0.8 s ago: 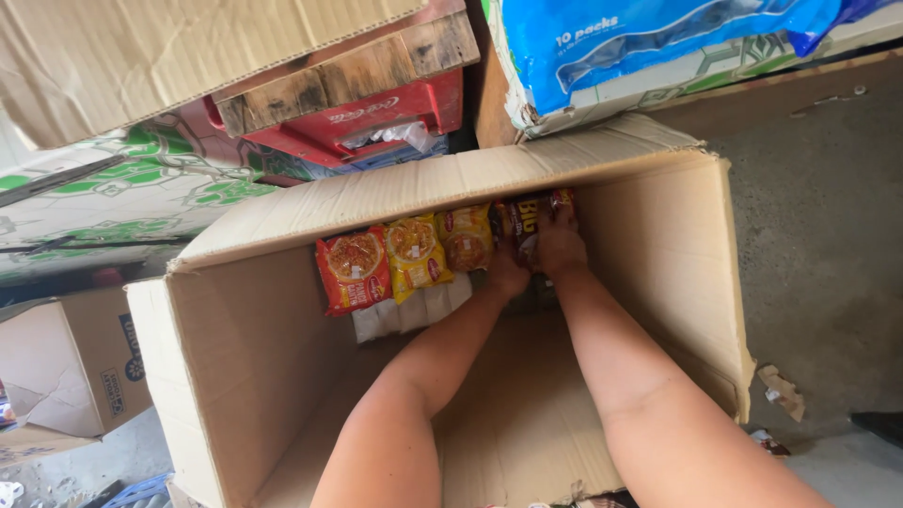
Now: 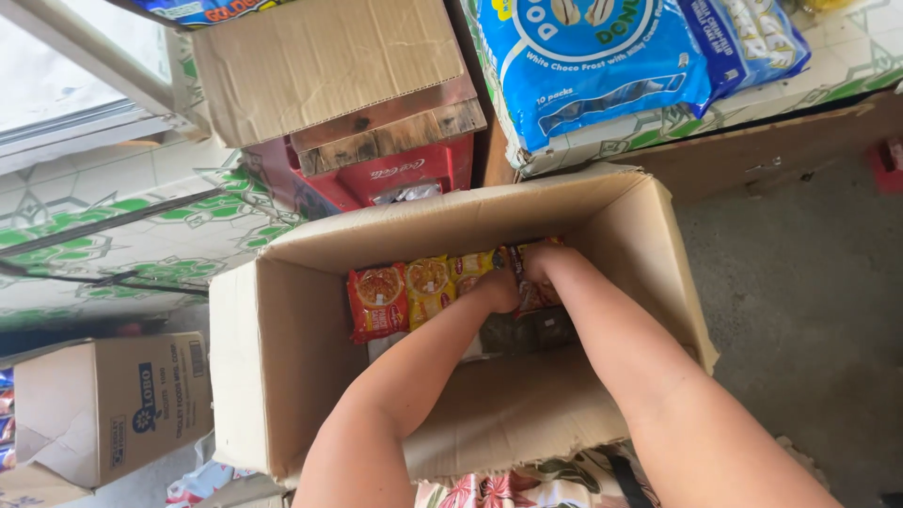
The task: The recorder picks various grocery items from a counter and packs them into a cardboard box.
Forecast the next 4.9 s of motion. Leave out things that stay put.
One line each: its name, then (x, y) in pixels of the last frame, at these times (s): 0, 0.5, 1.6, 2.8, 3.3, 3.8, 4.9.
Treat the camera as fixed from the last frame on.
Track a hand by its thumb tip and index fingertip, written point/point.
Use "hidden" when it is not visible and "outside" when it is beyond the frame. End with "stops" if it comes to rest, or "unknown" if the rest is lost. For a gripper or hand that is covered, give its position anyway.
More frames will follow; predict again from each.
dark red Big noodle packs: (531, 275) (620, 354) hidden hidden hidden hidden hidden
left hand: (517, 291)/(502, 254) (599, 377)/(582, 349) (740, 348)/(722, 311) (821, 12)/outside outside outside outside
right hand: (533, 281)/(530, 269) (587, 337)/(570, 312) (861, 373)/(829, 337) outside outside outside outside

